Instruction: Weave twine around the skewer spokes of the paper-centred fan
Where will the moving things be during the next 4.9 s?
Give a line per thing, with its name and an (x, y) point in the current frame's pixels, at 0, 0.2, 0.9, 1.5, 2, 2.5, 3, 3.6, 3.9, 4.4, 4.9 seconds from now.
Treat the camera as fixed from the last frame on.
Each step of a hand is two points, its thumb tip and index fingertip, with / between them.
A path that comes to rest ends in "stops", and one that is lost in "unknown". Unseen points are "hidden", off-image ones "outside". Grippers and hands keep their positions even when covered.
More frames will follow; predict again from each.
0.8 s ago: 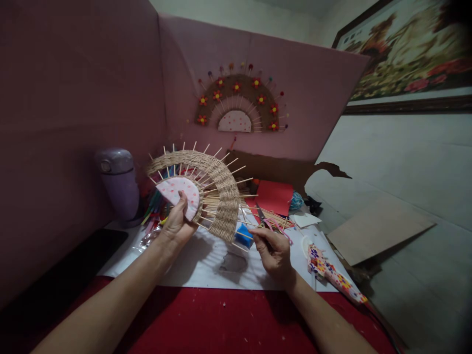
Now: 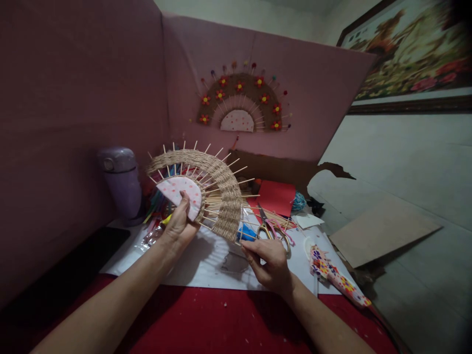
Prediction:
left hand: (186, 191)/(196, 188) (185, 191)/(196, 188) (182, 190)/(191, 189) (182, 189)/(192, 186) (192, 192)/(199, 190) (199, 195)/(203, 192) stops
right hand: (247, 253)/(240, 248) (244, 256)/(237, 250) (249, 258)/(246, 259) (257, 251)/(257, 261) (248, 259)/(247, 264) (244, 259)/(239, 263) (244, 259)/(237, 255) (251, 241)/(249, 240) (252, 237)/(251, 238) (252, 239)/(250, 239) (252, 240)/(250, 242)

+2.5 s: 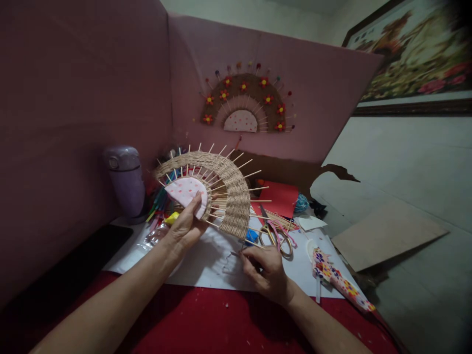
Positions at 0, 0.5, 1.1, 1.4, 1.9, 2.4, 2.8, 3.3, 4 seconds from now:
right hand: (246, 260)/(241, 264) (247, 260)/(239, 255) (254, 242)/(251, 241) (255, 238)/(253, 239) (255, 240)/(253, 240) (255, 241)/(252, 243) (254, 240)/(252, 245) (256, 245)/(249, 253) (256, 248)/(252, 261)

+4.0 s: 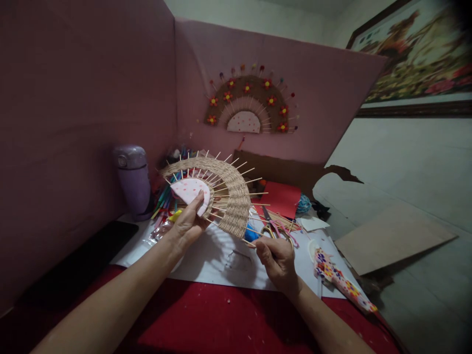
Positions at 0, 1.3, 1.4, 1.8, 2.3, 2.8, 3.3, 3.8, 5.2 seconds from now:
twine-woven skewer fan with paper centre: (212, 186) (209, 185) (210, 185) (214, 188) (221, 193) (220, 193) (218, 193) (218, 193) (224, 197)
left hand: (205, 193)/(209, 193) (202, 193)/(205, 190) (202, 193)/(206, 190) (206, 195)/(209, 193) (212, 199)/(214, 197) stops
right hand: (258, 245)/(254, 257) (261, 243)/(253, 244) (261, 243)/(253, 245) (256, 241)/(254, 249) (254, 242)/(253, 251) (254, 240)/(248, 243) (258, 238)/(255, 238) (260, 237)/(261, 238) (265, 236)/(262, 236)

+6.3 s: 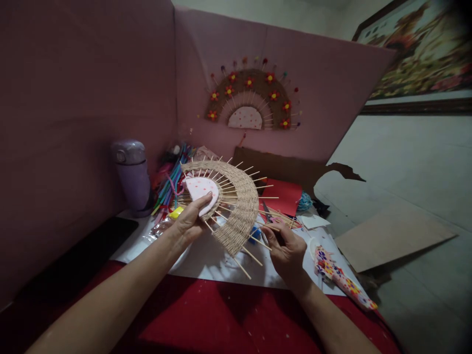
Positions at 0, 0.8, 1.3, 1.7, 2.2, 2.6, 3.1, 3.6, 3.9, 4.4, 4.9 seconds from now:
left hand: (214, 196)/(216, 194) (215, 197)/(216, 193) (215, 197)/(216, 194) (216, 199)/(217, 195) (216, 199)/(218, 198) (217, 201)/(218, 199) (217, 201)/(218, 199) (217, 201)/(219, 200) (217, 200)/(218, 198) (217, 200)/(218, 198) (219, 203)/(221, 202)
right hand: (265, 229)/(265, 230) (279, 222)/(278, 220) (277, 223)/(276, 221) (276, 224)/(276, 220) (276, 223)/(276, 221) (276, 222)/(276, 221) (275, 223)/(274, 221) (275, 223)/(275, 222) (273, 224)/(272, 221) (274, 223)/(271, 220) (268, 227)/(265, 223)

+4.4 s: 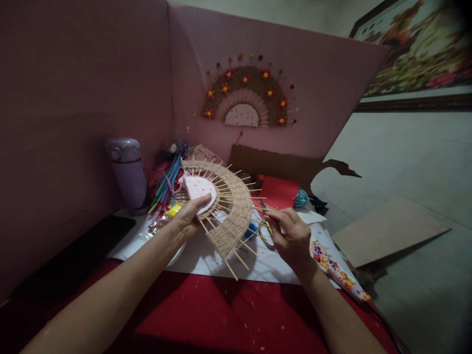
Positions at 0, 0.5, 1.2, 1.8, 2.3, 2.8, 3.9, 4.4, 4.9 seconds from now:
twine-woven skewer fan with paper centre: (222, 196) (226, 199) (220, 195) (225, 198) (227, 202) (228, 204) (231, 208) (232, 211) (234, 215)
left hand: (213, 197)/(214, 195) (215, 200)/(217, 199) (209, 194)/(213, 194) (213, 198)/(216, 198) (216, 200)/(218, 199) (216, 202)/(221, 199) (217, 203)/(220, 203) (218, 207)/(220, 211) (216, 208)/(221, 207)
right hand: (269, 218)/(266, 216) (264, 222)/(260, 218) (271, 216)/(269, 215) (275, 213)/(271, 211) (271, 215)/(267, 213) (272, 214)/(268, 213) (281, 208)/(280, 209) (278, 211)/(276, 212) (283, 206)/(284, 206)

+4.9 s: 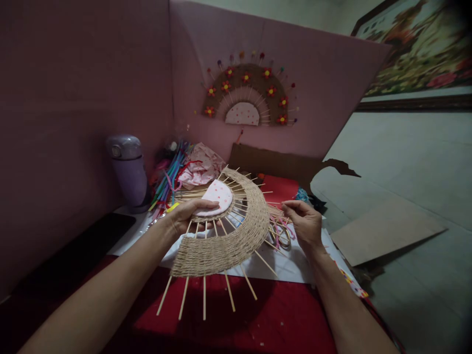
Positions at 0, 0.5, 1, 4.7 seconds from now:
twine-woven skewer fan with paper centre: (234, 213) (232, 208) (234, 195) hidden
left hand: (217, 206)/(222, 205) (215, 201)/(219, 201) (215, 192)/(224, 196) (227, 208)/(229, 204)
right hand: (283, 205)/(284, 205) (282, 205)/(282, 206) (255, 224)/(250, 215) unknown

